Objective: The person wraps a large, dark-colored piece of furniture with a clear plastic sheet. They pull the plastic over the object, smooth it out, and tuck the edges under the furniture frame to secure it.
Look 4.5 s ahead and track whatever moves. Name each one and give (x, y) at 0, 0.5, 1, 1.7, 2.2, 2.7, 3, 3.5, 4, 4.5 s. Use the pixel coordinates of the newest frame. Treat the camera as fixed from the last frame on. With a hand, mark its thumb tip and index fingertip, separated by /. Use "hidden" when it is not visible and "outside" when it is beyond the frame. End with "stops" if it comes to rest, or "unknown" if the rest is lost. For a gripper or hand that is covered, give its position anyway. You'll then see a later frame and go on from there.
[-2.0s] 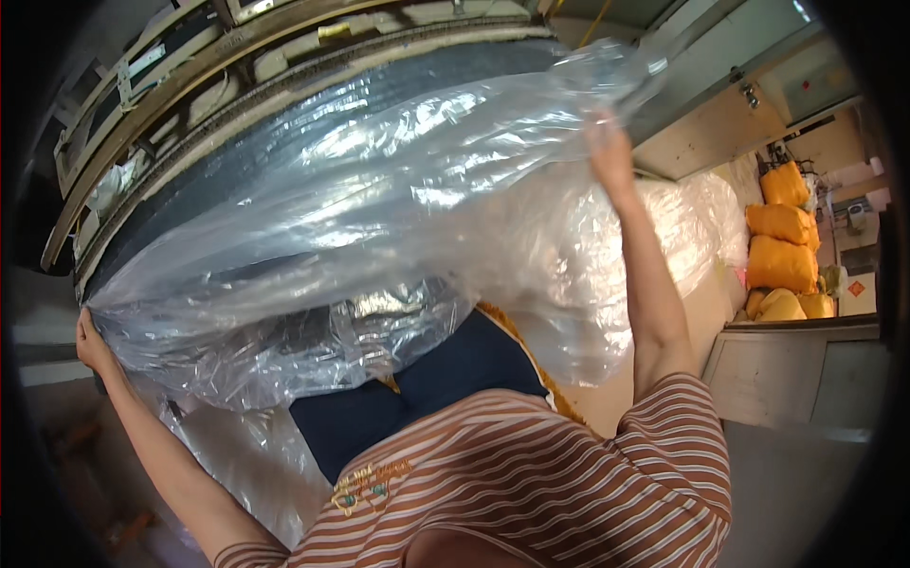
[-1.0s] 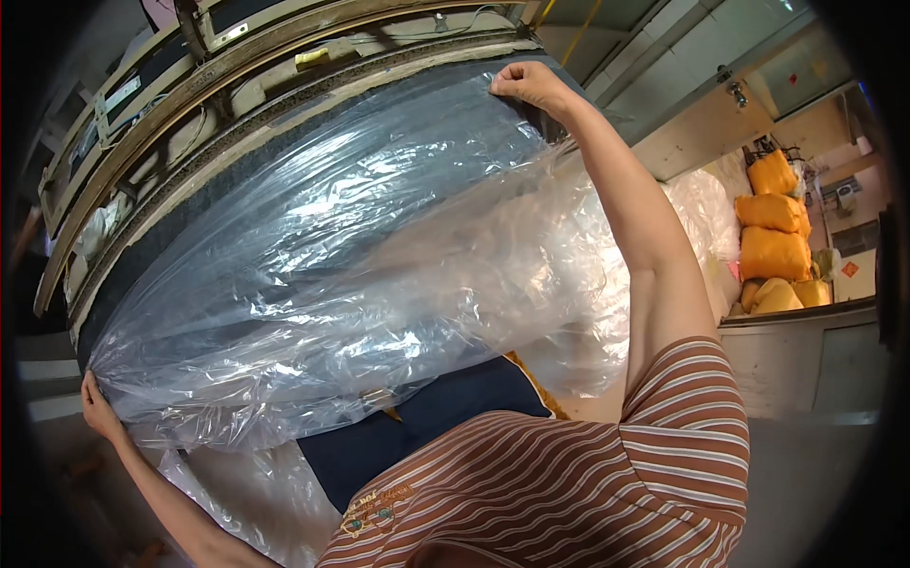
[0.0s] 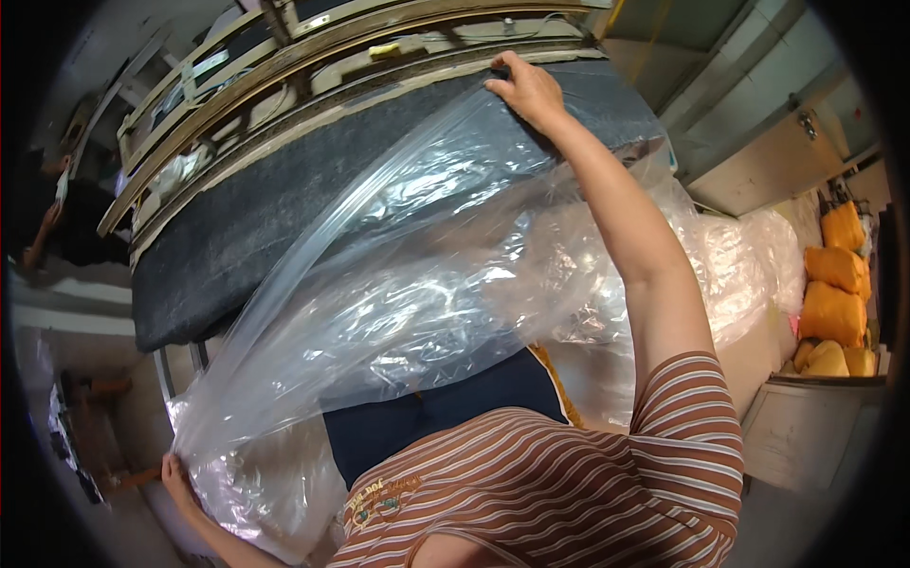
large clear plastic sheet: (412, 291) (343, 249) (385, 220) (392, 205) (365, 234) (417, 279) (452, 266) (487, 235) (432, 282) (475, 201)
left hand: (168, 450)/(172, 447) (120, 292)/(125, 288) (138, 233)/(138, 232) (126, 247)/(133, 245) (78, 364)/(78, 356) (139, 419)/(129, 413) (267, 197)/(271, 180) (459, 135)/(463, 131) (177, 234)/(174, 219) (128, 294)/(126, 296)
right hand: (494, 81)/(505, 79) (563, 41)/(567, 42) (563, 43)/(566, 46) (588, 32)/(593, 40) (511, 83)/(510, 87) (465, 139)/(455, 122) (471, 162)/(460, 129) (517, 149)/(497, 127) (548, 238)/(556, 233) (737, 58)/(741, 58)

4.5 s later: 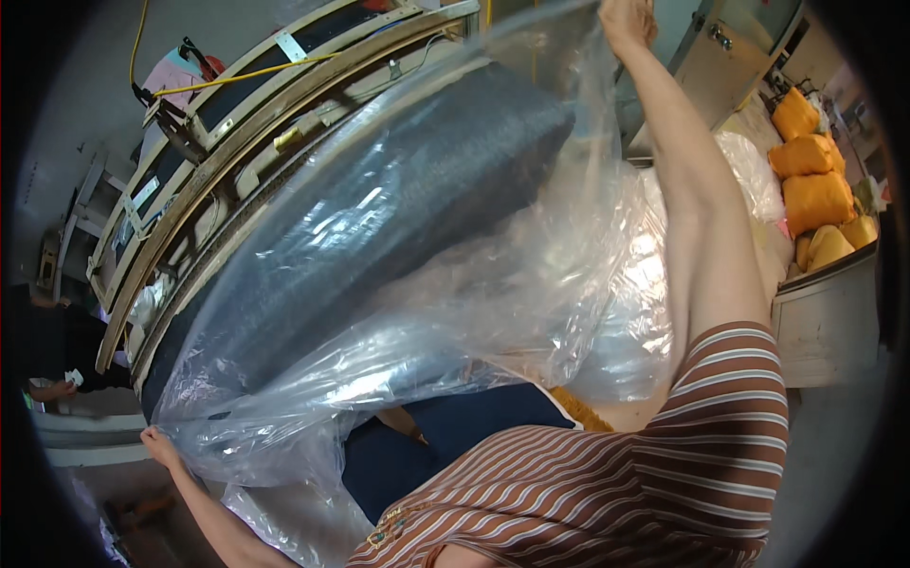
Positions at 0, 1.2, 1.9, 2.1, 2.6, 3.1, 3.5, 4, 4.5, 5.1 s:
large clear plastic sheet: (405, 256) (296, 358) (248, 388) (301, 382) (373, 276) (371, 275) (362, 289) (385, 295) (305, 308) (294, 316)
left hand: (147, 424)/(147, 426) (148, 381)/(146, 382) (146, 375)/(147, 376) (146, 373)/(145, 370) (143, 417)/(141, 419) (149, 436)/(147, 438) (135, 459)/(134, 462) (181, 531)/(180, 528) (133, 402)/(137, 400) (139, 363)/(139, 362)
right hand: (611, 2)/outside (356, 104)/(359, 106) (288, 335)/(347, 363) (573, 329)/(597, 330) (577, 36)/(588, 23) (536, 73)/(547, 62) (451, 157)/(442, 132) (441, 112)/(448, 104) (488, 37)/(491, 31) (484, 47)/(490, 48)

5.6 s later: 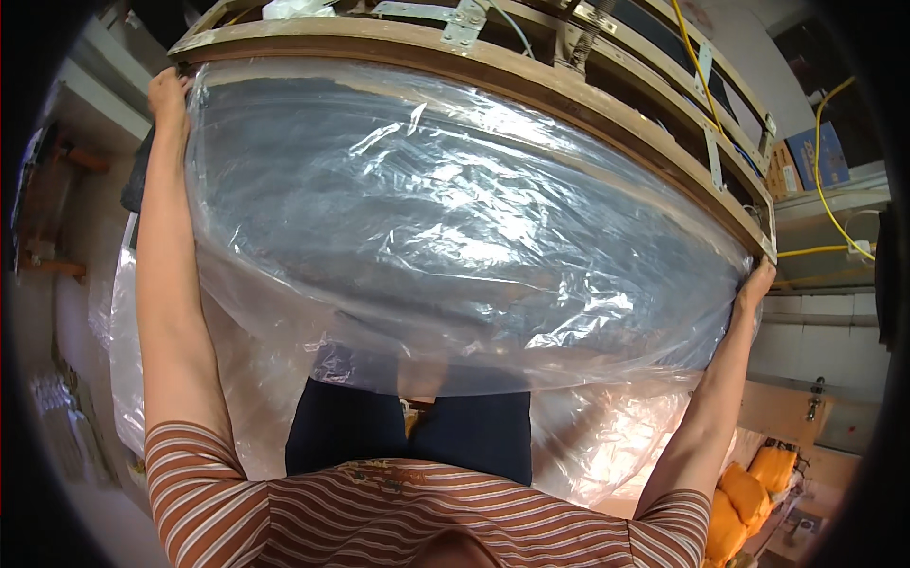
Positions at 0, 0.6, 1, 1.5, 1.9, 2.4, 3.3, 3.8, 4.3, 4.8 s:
large clear plastic sheet: (455, 234) (564, 276) (575, 285) (553, 348) (528, 366) (492, 261) (497, 235) (494, 249) (469, 250) (424, 424)
left hand: (171, 67)/(181, 67) (110, 121)/(102, 120) (490, 183)/(478, 174) (122, 240)/(119, 240) (156, 348)/(155, 339) (149, 132)/(156, 122) (227, 56)/(219, 69) (156, 115)/(159, 113) (523, 415)/(562, 402) (93, 317)/(88, 286)
right hand: (766, 254)/(761, 257) (712, 318)/(725, 304) (729, 284)/(745, 285) (660, 327)/(688, 295) (694, 274)/(699, 269) (720, 215)/(719, 216) (725, 216)/(731, 227) (683, 243)/(683, 242) (677, 249)/(681, 245) (638, 436)/(626, 424)

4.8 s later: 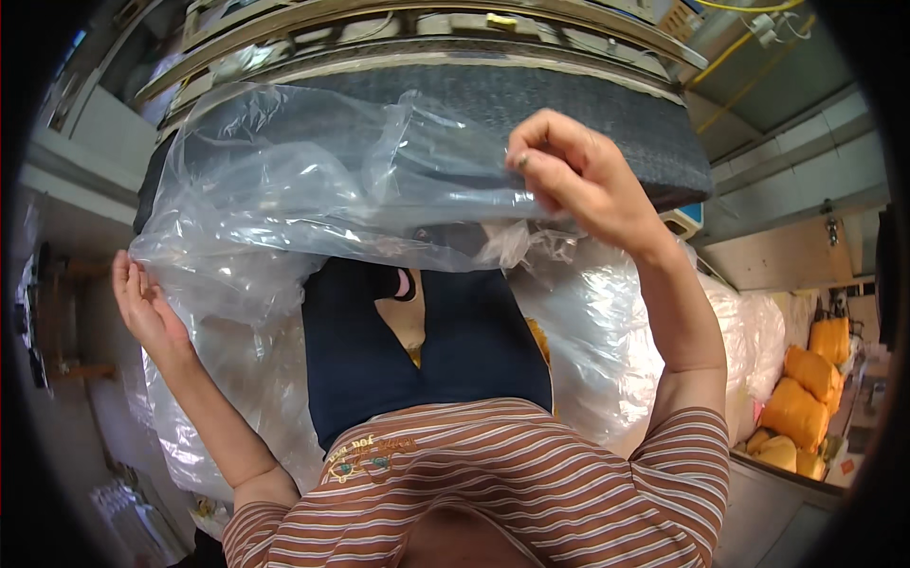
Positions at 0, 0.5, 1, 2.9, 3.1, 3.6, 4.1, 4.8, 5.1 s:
large clear plastic sheet: (334, 192) (381, 242) (415, 239) (431, 144) (435, 142) (453, 151) (453, 151) (453, 151) (448, 172)
clear plastic sheet: hidden hidden hidden (615, 312) (613, 321) (670, 337) (623, 325) (315, 263) (325, 291)
left hand: (127, 269)/(122, 253) (328, 180)/(350, 148) (155, 147)/(161, 150) (323, 92)/(322, 75) (321, 92)/(322, 76) (499, 178)/(511, 138) (562, 269)/(557, 268) (175, 236)/(183, 230) (219, 306)/(223, 305)
right hand: (521, 161)/(514, 164) (529, 261)/(532, 254) (727, 236)/(728, 243) (603, 283)/(611, 292) (622, 309)/(620, 304) (652, 274)/(652, 267) (648, 303)/(649, 285) (260, 261)/(270, 279) (354, 193)/(338, 147)

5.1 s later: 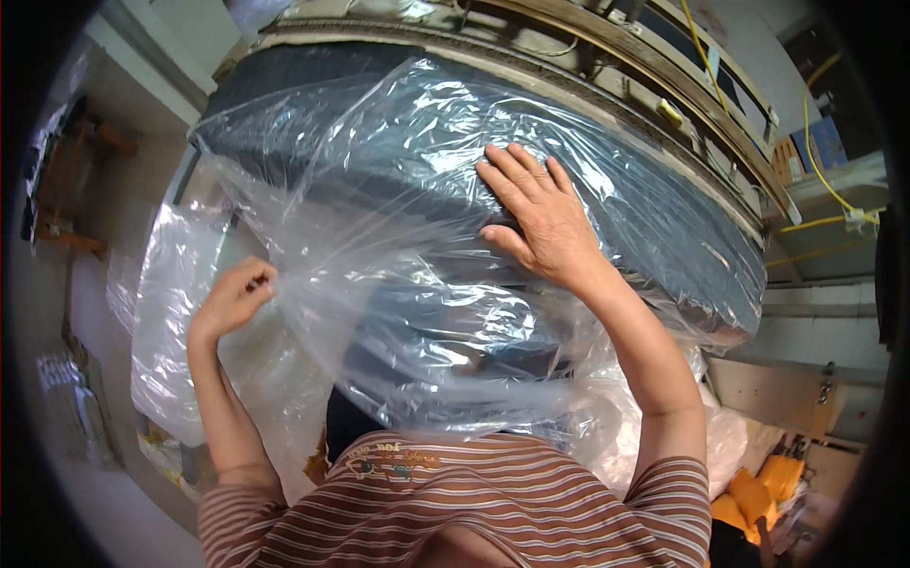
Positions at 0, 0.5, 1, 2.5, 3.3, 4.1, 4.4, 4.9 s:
large clear plastic sheet: (519, 199) (511, 185) (489, 173) (524, 244) (483, 237) (490, 223) (490, 221) (500, 224)
clear plastic sheet: (412, 312) (423, 297) (398, 305) (562, 352) (523, 341) (526, 329) (522, 329) (516, 319)
left hand: (266, 272)/(269, 272) (404, 56)/(395, 61) (317, 85)/(313, 83) (230, 71)/(224, 68) (83, 147)/(80, 147) (245, 48)/(245, 49) (263, 28)/(263, 29) (247, 37)/(250, 43)
right hand: (488, 225)/(490, 166) (490, 227)/(493, 160) (539, 222)/(535, 227) (787, 321)/(787, 318) (704, 258)/(714, 244) (758, 223)/(757, 222) (754, 214)/(753, 216) (758, 216)/(763, 225)

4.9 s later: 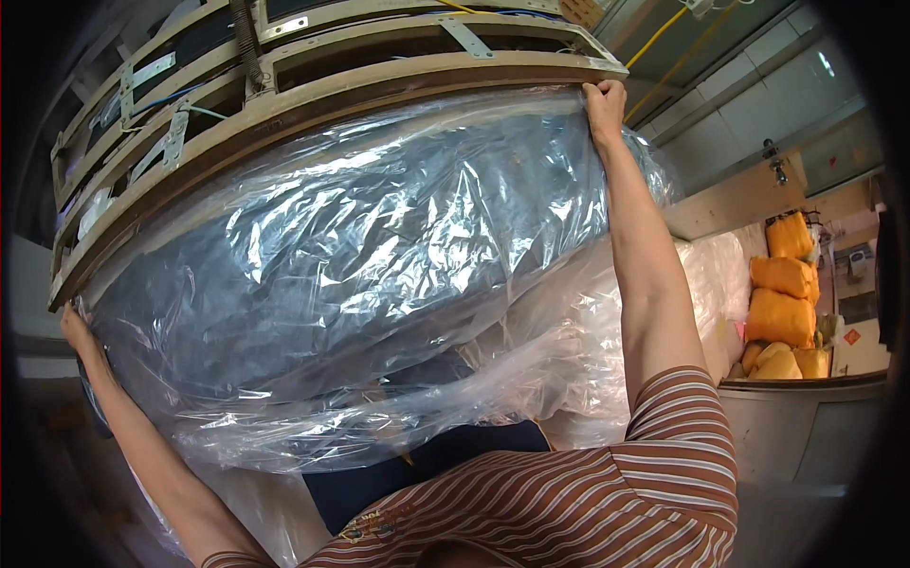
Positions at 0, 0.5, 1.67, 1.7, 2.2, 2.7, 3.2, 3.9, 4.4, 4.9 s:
large clear plastic sheet: (370, 263) (365, 253) (372, 319) (368, 318) (344, 315) (346, 333) (342, 316) (332, 306) (340, 275) (338, 282)
clear plastic sheet: (398, 390) (398, 384) (414, 404) (412, 410) (394, 391) (393, 415) (391, 400) (394, 421) (389, 397) (389, 399)
left hand: (69, 302)/(75, 303) (75, 306)/(79, 305) (110, 374)/(110, 387) (110, 367)/(110, 381) (109, 351)/(111, 356) (109, 348)/(111, 360) (102, 398)/(103, 395) (72, 363)/(74, 351) (99, 252)/(101, 256) (97, 266)/(97, 276)
right hand: (584, 82)/(597, 85) (597, 83)/(600, 90) (510, 210)/(509, 168) (513, 198)/(513, 157) (521, 346)/(528, 304) (560, 181)/(552, 181) (502, 127)/(516, 127) (535, 60)/(536, 61) (530, 82)/(538, 84) (552, 74)/(560, 86)

